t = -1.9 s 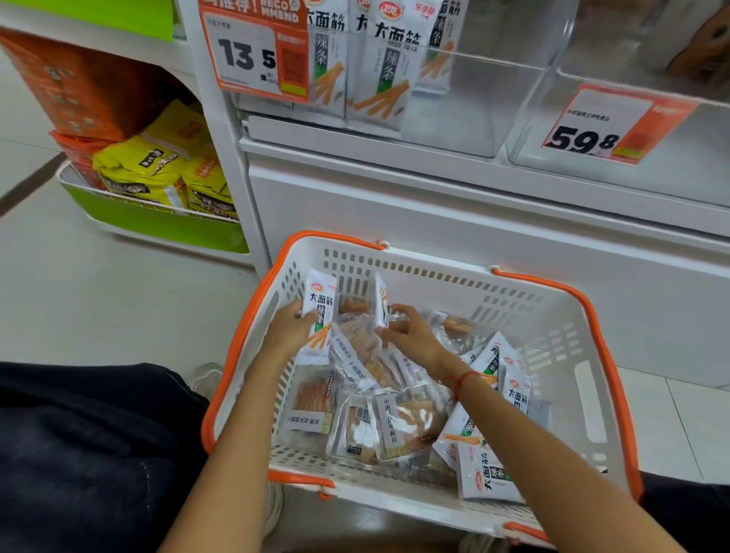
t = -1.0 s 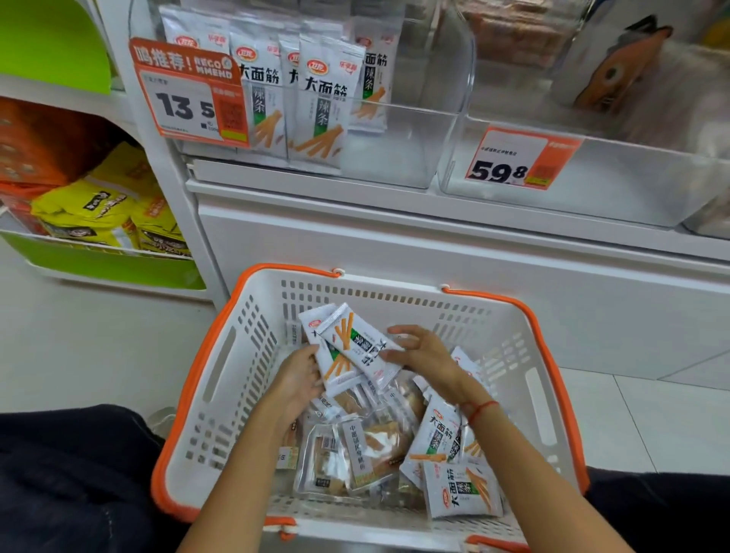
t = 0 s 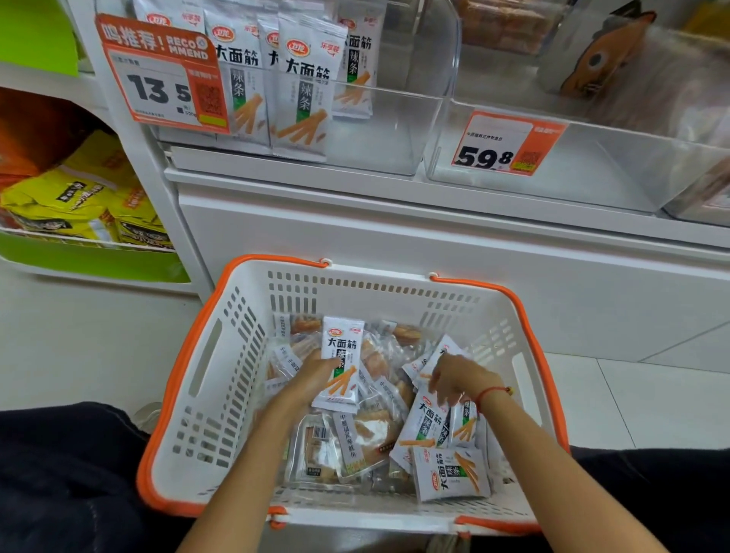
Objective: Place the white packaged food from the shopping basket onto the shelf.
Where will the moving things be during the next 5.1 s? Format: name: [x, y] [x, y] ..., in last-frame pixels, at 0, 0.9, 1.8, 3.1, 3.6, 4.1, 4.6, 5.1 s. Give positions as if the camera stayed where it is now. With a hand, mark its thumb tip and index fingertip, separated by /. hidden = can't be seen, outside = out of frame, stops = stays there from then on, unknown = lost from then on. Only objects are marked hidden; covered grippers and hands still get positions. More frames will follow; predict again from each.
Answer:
white snack packet: [339, 363] [326, 368] [343, 397] hidden hidden hidden hidden hidden
white snack packet: [423, 428] [381, 418] [359, 354] [373, 35] outside [361, 69] [357, 81] [356, 73]
left hand: [338, 362]/[347, 354] [324, 365]/[330, 357] [355, 352]/[352, 344] [370, 42]/outside outside [351, 26]/outside [351, 23]/outside [349, 11]/outside
right hand: [442, 399]/[431, 382] [389, 387]/[407, 389] [362, 324]/[372, 318] [399, 52]/outside [381, 18]/outside [360, 68]/[377, 53] [362, 84]/[367, 79] [356, 84]/[354, 90]

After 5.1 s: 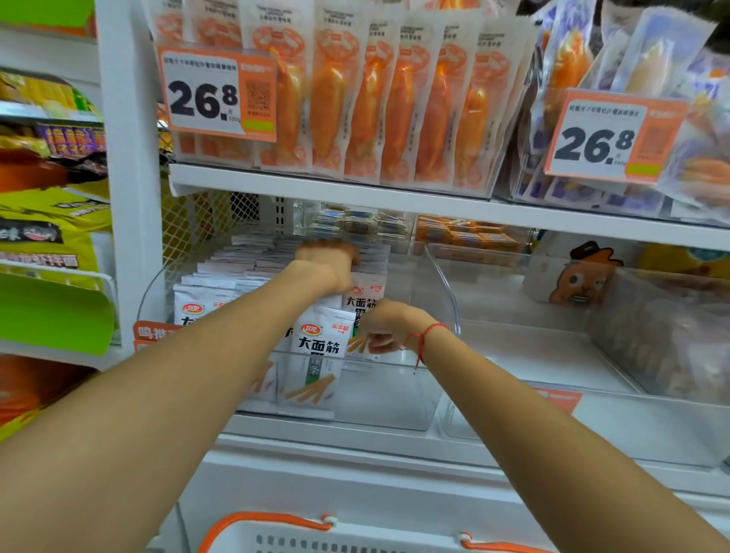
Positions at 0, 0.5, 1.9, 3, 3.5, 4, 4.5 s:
white snack packet: [363, 308] [360, 325] stops
left hand: [356, 278]/[357, 259] [344, 286]/[351, 279] outside outside outside outside outside
right hand: [363, 331]/[361, 338] [381, 334]/[372, 328] outside outside outside outside outside

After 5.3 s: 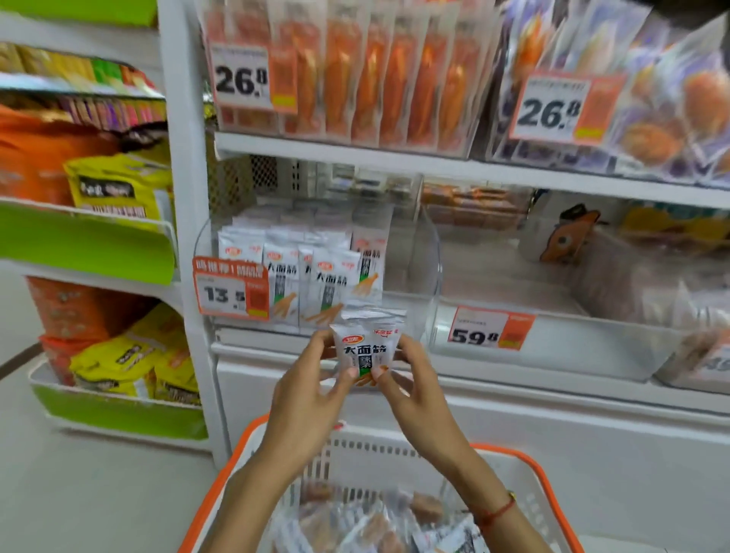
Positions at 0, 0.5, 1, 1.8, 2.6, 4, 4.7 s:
white snack packet: [366, 345] [379, 224] [385, 239] [370, 273] [370, 269] [367, 288] [367, 288]
left hand: [360, 365]/[354, 334] [374, 237]/[364, 206] [380, 257]/[366, 228] [356, 252]/[369, 221] [373, 255]/[365, 213] outside outside
right hand: [373, 363]/[371, 333] [396, 239]/[395, 221] [389, 262]/[405, 242] [362, 293]/[377, 281] [371, 281]/[388, 259] outside outside

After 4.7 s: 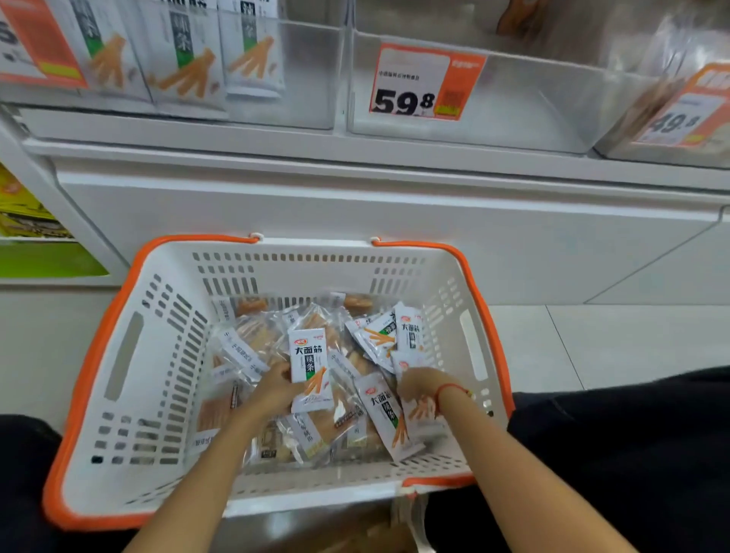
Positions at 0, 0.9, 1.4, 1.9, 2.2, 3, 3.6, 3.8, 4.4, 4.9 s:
white snack packet: [310, 369] [308, 370] [304, 399] [299, 396] hidden hidden hidden hidden hidden hidden
white snack packet: [419, 399] [336, 356] [292, 356] [282, 353] [281, 346] hidden hidden hidden hidden hidden
white snack packet: [389, 414] [389, 414] [389, 414] [361, 391] [304, 352] [281, 257] outside outside outside [250, 18]
left hand: [312, 383]/[314, 371] [310, 389]/[308, 370] [292, 363]/[277, 352] [281, 362]/[269, 354] [287, 355]/[297, 355] [284, 257]/[293, 248] outside outside outside outside
right hand: [406, 386]/[404, 386] [344, 360]/[346, 358] [389, 390]/[393, 377] [372, 393]/[372, 379] [312, 358]/[315, 347] [298, 269]/[294, 231] outside outside [263, 11]/outside [261, 31]/[267, 34]

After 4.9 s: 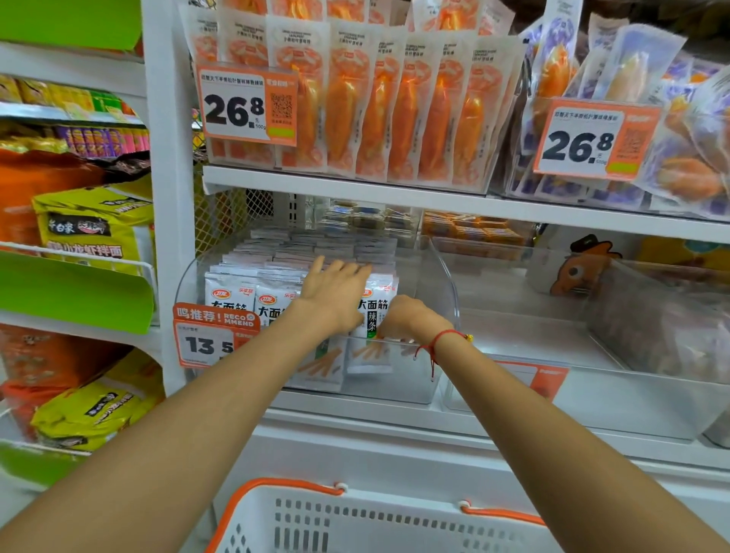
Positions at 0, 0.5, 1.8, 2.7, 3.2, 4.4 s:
left hand: [365, 313]/[372, 258] [357, 318]/[374, 268] outside outside outside outside
right hand: [378, 326]/[379, 323] [367, 331]/[371, 325] outside outside outside outside

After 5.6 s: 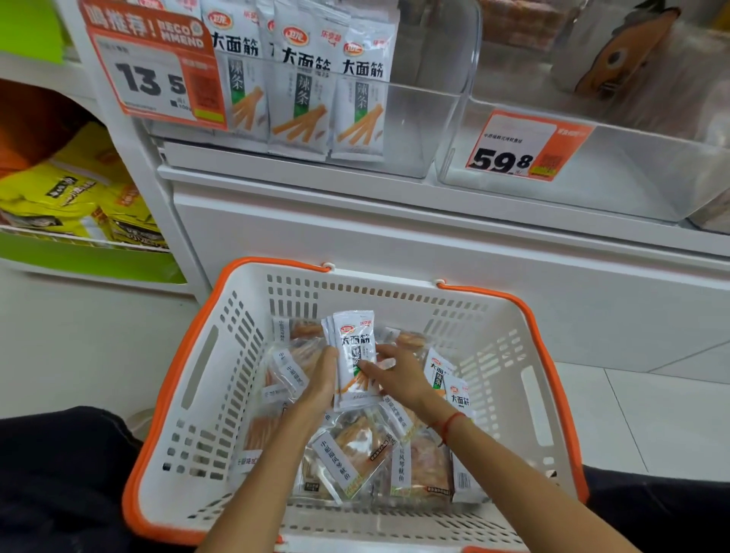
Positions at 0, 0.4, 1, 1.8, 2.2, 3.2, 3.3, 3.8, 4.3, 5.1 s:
white snack packet: [356, 353] [364, 317] [400, 65] [361, 81] [361, 101] [361, 104] [361, 98] [352, 100] stops
left hand: [334, 353]/[353, 364] [352, 324]/[356, 314] [390, 74]/outside [349, 61]/outside [356, 9]/outside [353, 42]/outside [350, 35]/outside [366, 162]/[381, 140] [412, 350]/[421, 346] [433, 393]/[425, 372]
right hand: [357, 360]/[361, 353] [363, 327]/[361, 316] [410, 56]/outside [341, 75]/[362, 57] [383, 45]/[380, 52] [371, 54]/[388, 69] [374, 41]/[400, 16] [447, 228]/[430, 227] [466, 383]/[468, 390] [439, 413]/[452, 406]

